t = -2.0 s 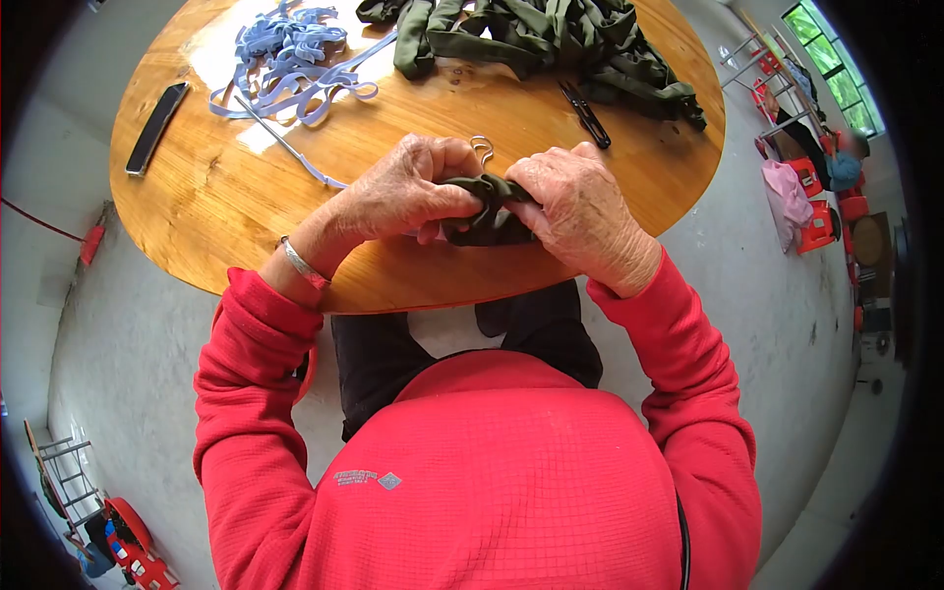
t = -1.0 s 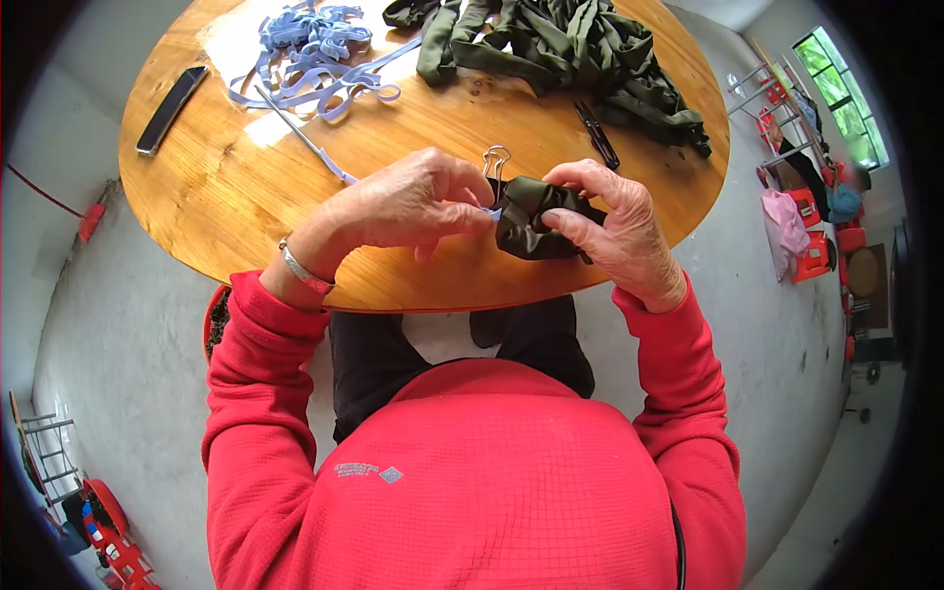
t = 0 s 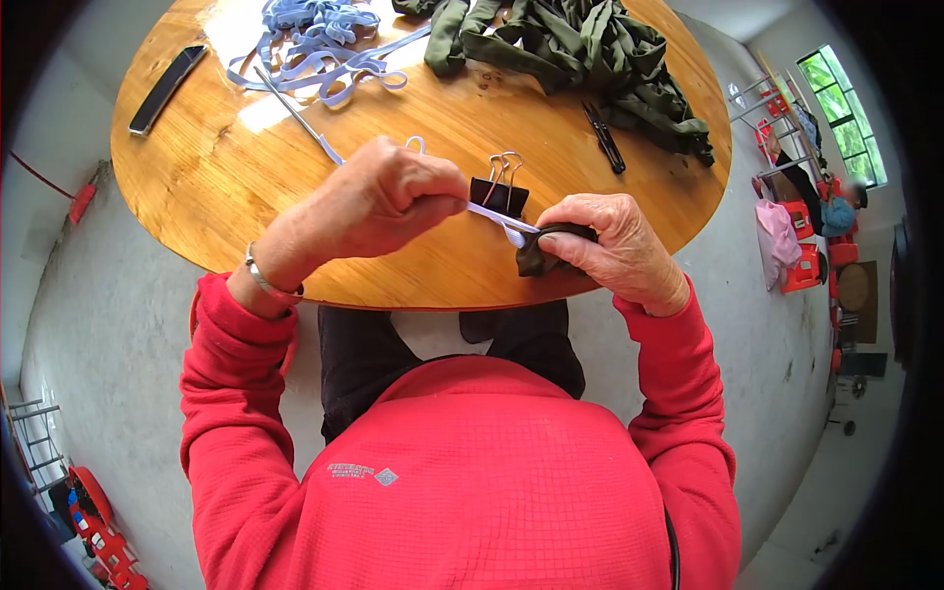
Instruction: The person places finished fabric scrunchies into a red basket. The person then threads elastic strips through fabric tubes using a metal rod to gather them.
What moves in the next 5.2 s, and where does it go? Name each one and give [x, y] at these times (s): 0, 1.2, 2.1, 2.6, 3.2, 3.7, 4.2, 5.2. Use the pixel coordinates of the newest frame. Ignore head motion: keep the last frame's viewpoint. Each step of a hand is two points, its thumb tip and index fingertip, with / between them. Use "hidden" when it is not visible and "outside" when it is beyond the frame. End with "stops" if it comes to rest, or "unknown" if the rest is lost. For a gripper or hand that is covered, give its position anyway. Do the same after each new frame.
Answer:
gathered green fabric scrunchie: [549, 246] [612, 242] [558, 280] [571, 268] [585, 259] [550, 277] [557, 276] [552, 261]
light blue elastic strip: [487, 214] [428, 178] [377, 217] [392, 200] [416, 268] [374, 226] [370, 224] [390, 187]
black binder clip: [500, 193] [570, 216] [527, 229] [523, 232] [555, 227] [527, 245] [524, 247] [525, 230]
left hand: [458, 207]/[454, 201] [300, 156]/[301, 153] [527, 285]/[514, 288] [490, 270]/[488, 268] [395, 276]/[400, 270] [430, 313]/[443, 290] [436, 304]/[444, 284] [488, 271]/[488, 259]
right hand: [546, 245]/[538, 234] [603, 246]/[603, 227] [541, 287]/[545, 265] [557, 278]/[558, 252] [572, 272]/[576, 244] [548, 308]/[545, 269] [736, 444]/[726, 445] [553, 276]/[551, 239]

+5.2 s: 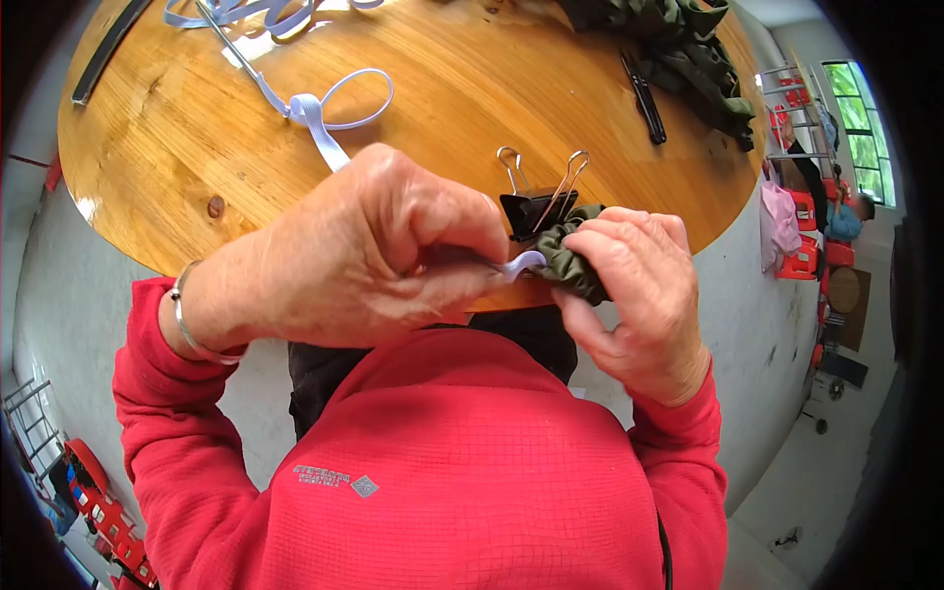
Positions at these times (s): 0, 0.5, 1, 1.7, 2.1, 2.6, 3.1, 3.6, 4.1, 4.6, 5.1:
gathered green fabric scrunchie: [571, 258] [622, 289] [706, 239] [740, 211] stops
light blue elastic strip: [333, 153] [505, 249] [533, 159] [511, 100] [521, 104] [577, 273] [557, 312] [656, 290] [641, 286] [615, 286] [611, 281]
black binder clip: [538, 209] [580, 245] [658, 222] [724, 173] stops
metal threading rod: [230, 44] [230, 44] [230, 44] [230, 44] [250, 37] [328, 76] [374, 90] [569, 20] [555, 43] [516, 48] [520, 50]
green fabric tube loop: outside outside outside outside outside outside outside outside outside [531, 136] [464, 182]
left hand: [485, 291]/[487, 274] [461, 255]/[442, 248] [413, 155]/[441, 145] [339, 59]/[352, 47] [360, 89]/[357, 89] [470, 229]/[485, 197] [511, 285]/[530, 266] outside [478, 36]/[513, 25] [539, 302]/[541, 307] [377, 184]/[358, 179]
right hand: [572, 283]/[579, 240] [653, 290]/[625, 262] [722, 240]/[722, 214] [566, 144]/[576, 99] [644, 156]/[648, 163] [491, 74]/[484, 57] [429, 123]/[443, 115] [604, 18]/[587, 24] [576, 15]/[549, 30] [514, 79]/[533, 73] [544, 79]/[552, 82]

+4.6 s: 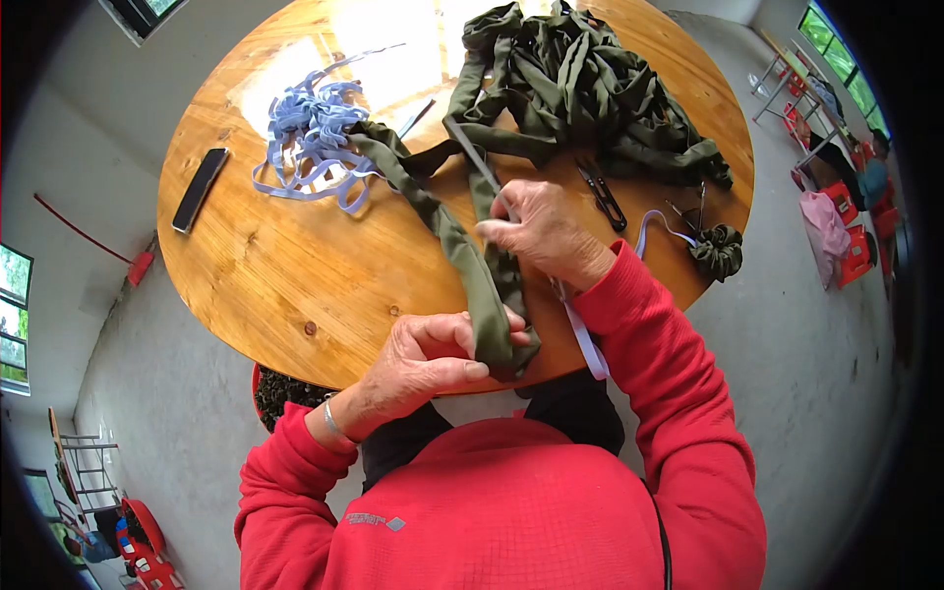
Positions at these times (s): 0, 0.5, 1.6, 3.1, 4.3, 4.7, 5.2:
light blue elastic strip: [593, 357] [592, 354] [594, 345] [600, 336] [556, 318] [536, 323] [535, 324]
metal threading rod: [499, 189] [502, 189] [518, 170] [530, 179] [430, 197] [452, 159] [461, 156]
green fabric tube loop: [475, 273] [448, 306] [440, 305] [336, 329] [348, 350] [391, 353] [392, 335]
left hand: [485, 368]/[482, 370] [397, 314]/[389, 312] [400, 191]/[400, 206] [300, 248]/[333, 235] [322, 365]/[335, 344] [347, 260]/[371, 268] [368, 229]/[381, 227]
right hand: [484, 225]/[499, 215] [508, 217]/[517, 215] [512, 206]/[520, 210] [542, 219]/[553, 222] [452, 224]/[447, 216] [455, 213]/[438, 198] [443, 206]/[436, 187]

